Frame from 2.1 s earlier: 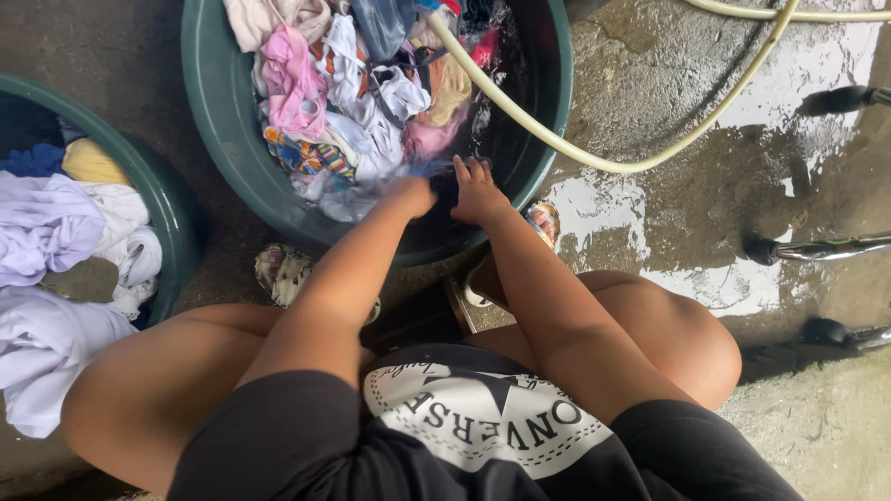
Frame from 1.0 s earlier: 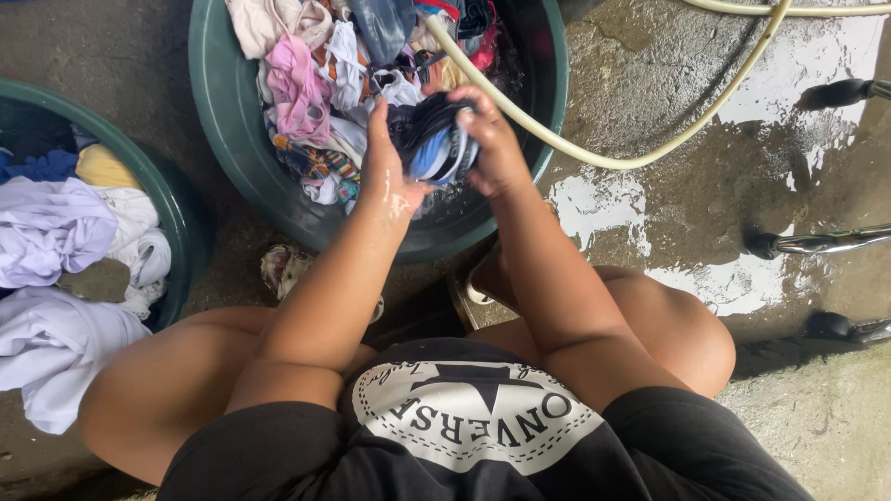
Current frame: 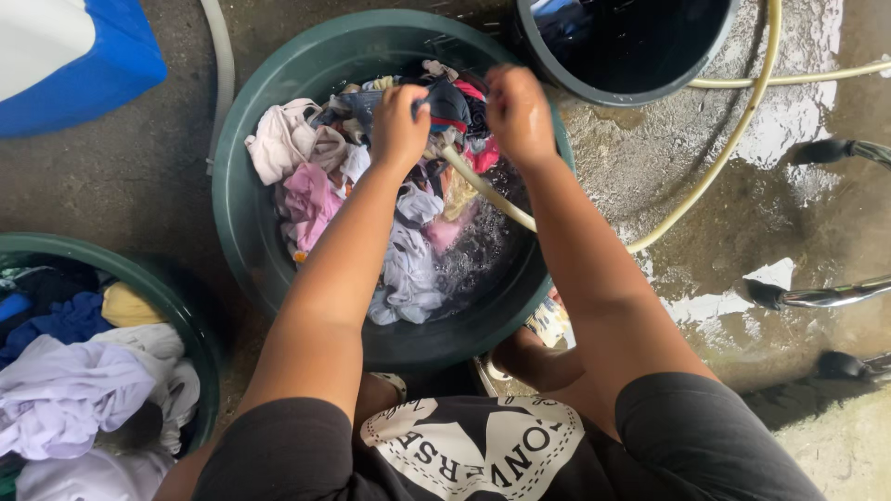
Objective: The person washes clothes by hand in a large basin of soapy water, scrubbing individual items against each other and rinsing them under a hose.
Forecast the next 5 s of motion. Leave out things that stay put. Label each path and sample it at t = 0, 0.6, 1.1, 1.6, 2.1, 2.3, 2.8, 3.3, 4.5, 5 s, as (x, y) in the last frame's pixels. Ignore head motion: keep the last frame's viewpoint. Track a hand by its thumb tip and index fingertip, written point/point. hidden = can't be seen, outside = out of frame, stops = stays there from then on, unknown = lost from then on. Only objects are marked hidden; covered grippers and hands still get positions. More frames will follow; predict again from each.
black and beige underwear bunch: (437, 72) (451, 75) (494, 154) (465, 262) (447, 279) stops
gray-blue bra: (370, 107) (370, 107) (370, 107) (370, 107) (370, 107) (370, 107) (386, 127) (405, 118) hidden hidden
left hand: (425, 106)/(420, 92) (438, 40)/(436, 31) (485, 92)/(476, 64) (457, 238)/(445, 224) (398, 172)/(398, 148) (387, 162)/(385, 141) (415, 165)/(398, 131) (420, 141)/(401, 100) unknown
right hand: (500, 103)/(499, 94) (490, 84)/(486, 70) (590, 75)/(607, 70) (502, 260)/(477, 259) (480, 289)/(478, 281) stops

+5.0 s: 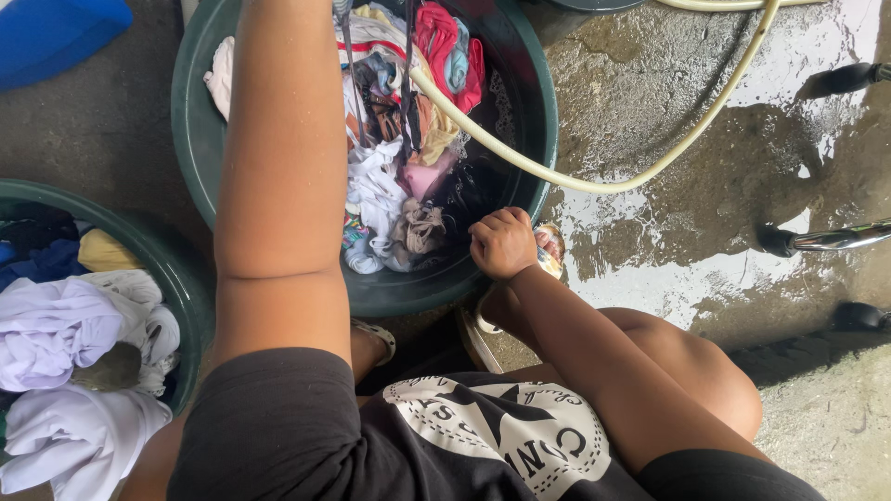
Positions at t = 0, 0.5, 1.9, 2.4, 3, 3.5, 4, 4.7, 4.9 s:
black and beige underwear bunch: (440, 217) (440, 217) (404, 222) (411, 275) (433, 214) (364, 178) (391, 184) (447, 150) hidden
right hand: (476, 237)/(474, 233) (477, 238)/(475, 234) (416, 208)/(427, 208) (456, 256)/(442, 235) (451, 224)/(444, 183) (405, 202)/(389, 147) (432, 143)/(400, 129) (499, 81)/(471, 94) outside

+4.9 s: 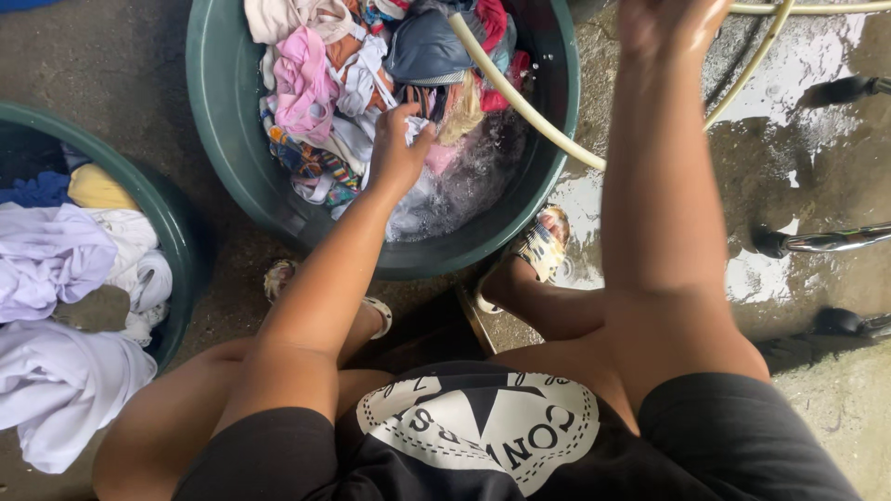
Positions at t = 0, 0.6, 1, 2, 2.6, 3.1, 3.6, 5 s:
lilac, yellow and black underwear bunch: (459, 109) (448, 122) (432, 123) (436, 181) (420, 209) (448, 205) (450, 187) (452, 202)
left hand: (432, 131)/(414, 107) (409, 115)/(406, 105) (405, 128)/(406, 111) (414, 203)/(419, 186) (414, 227)/(412, 204) (446, 192)/(446, 143) (437, 200)/(438, 187) (425, 172)/(441, 181)
right hand: outside (446, 129)/(459, 114) (435, 128)/(452, 130) (457, 186)/(452, 162) (453, 226)/(441, 203) (455, 185)/(445, 180) (476, 161)/(479, 156) (459, 148)/(478, 157)

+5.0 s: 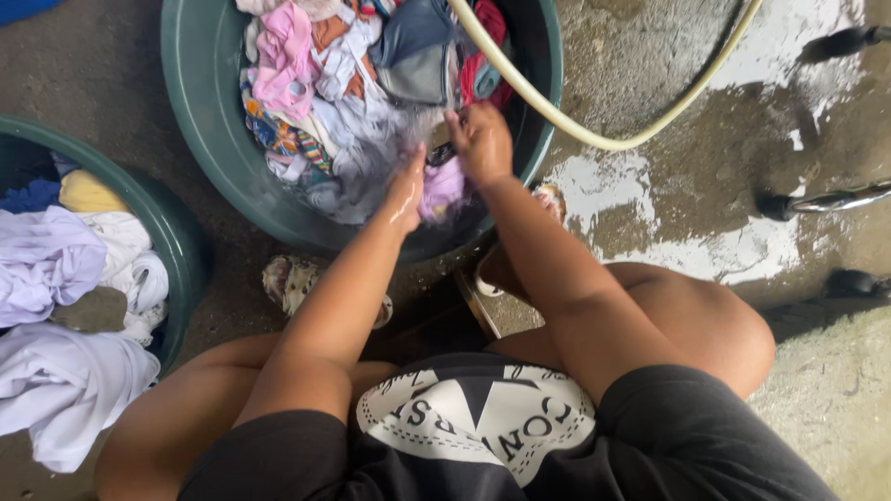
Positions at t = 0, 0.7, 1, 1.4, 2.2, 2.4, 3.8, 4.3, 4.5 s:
lilac, yellow and black underwear bunch: (440, 173) (443, 178) (416, 104) (382, 145) hidden hidden hidden hidden hidden
light blue and beige underwear bunch: (486, 79) (486, 79) (486, 79) (486, 79) (486, 79) (486, 79) (377, 96) (405, 132) (410, 177)
red underwear: (480, 67) (480, 67) (480, 67) (480, 67) (480, 67) (480, 67) (433, 160) (433, 186) (433, 186)
left hand: (415, 147)/(432, 156) (436, 168)/(427, 163) (364, 77)/(375, 78) (371, 93)/(386, 86) (448, 170)/(445, 147) (435, 188)/(426, 166) (388, 98)/(372, 70) (357, 92)/(378, 91) (408, 134)/(423, 141)
right hand: (445, 118)/(466, 126) (458, 200)/(453, 146) (439, 132)/(437, 81) (390, 177)/(382, 142) unknown

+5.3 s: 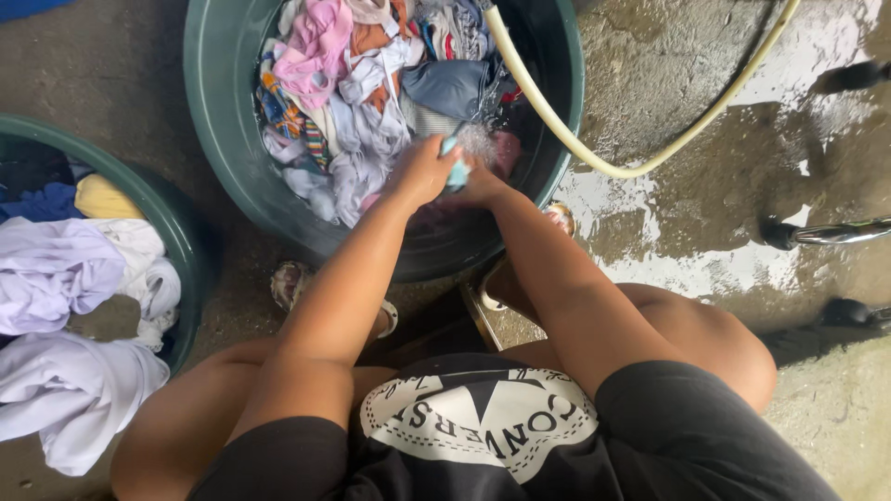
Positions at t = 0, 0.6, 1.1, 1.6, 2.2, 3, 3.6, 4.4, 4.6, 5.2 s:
gray-blue bra: (447, 92) (447, 92) (447, 92) (447, 92) (450, 67) (447, 32) stops
light blue and beige underwear bunch: (454, 164) (444, 107) outside hidden hidden hidden hidden hidden hidden hidden
white underwear with red and green trim: (454, 33) (454, 33) (454, 33) (454, 33) (454, 33) (488, 139) (526, 133) (470, 143) (445, 155) (399, 202)
left hand: (457, 149)/(447, 148) (396, 66)/(427, 68) (452, 74)/(446, 40) (451, 128)/(449, 127) (423, 118)/(411, 90) (485, 156)/(476, 148) (494, 114)/(462, 102) (420, 124)/(431, 132) (399, 145)/(390, 134) (367, 141)/(360, 119)
right hand: (442, 203)/(450, 147) (432, 128)/(431, 85) outside unknown

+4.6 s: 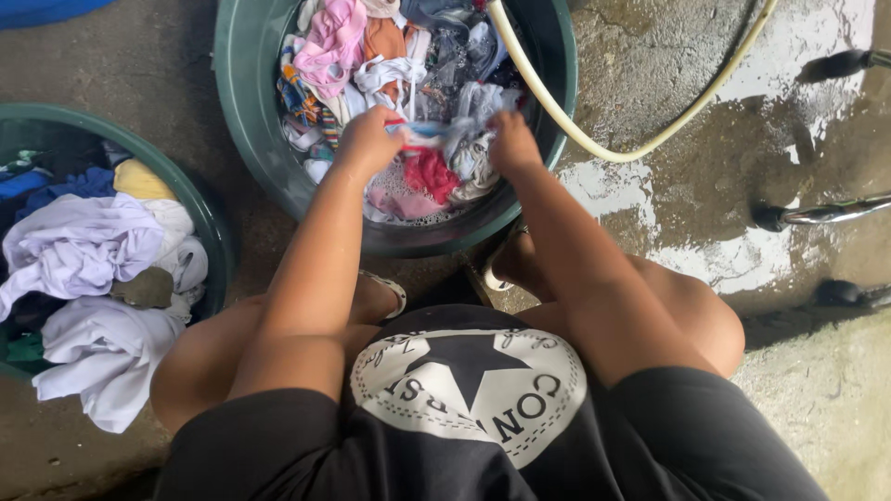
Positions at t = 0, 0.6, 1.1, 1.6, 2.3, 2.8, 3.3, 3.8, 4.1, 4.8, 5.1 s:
white underwear with red and green trim: (445, 134) (401, 142) (429, 136) (389, 142) (445, 139) (462, 117) (407, 152) (436, 156) (451, 153) (425, 136) (431, 141)
left hand: (405, 138)/(398, 128) (375, 131)/(369, 111) (373, 101)/(363, 108) (388, 108)/(384, 110) (434, 185)/(432, 179) (452, 147)/(435, 140) (411, 109)/(425, 107) (411, 200)/(412, 188) (452, 179)/(443, 164) (417, 145)/(430, 142) (412, 175)/(406, 163)
right hand: (490, 143)/(486, 133) (416, 122)/(405, 113) (442, 184)/(439, 174) (420, 130)/(411, 127) (475, 153)/(452, 152) (487, 118)/(473, 121) (409, 163)/(415, 153) (439, 184)/(439, 155) (453, 163)/(451, 160) (425, 143)/(427, 135) (446, 167)/(459, 130)

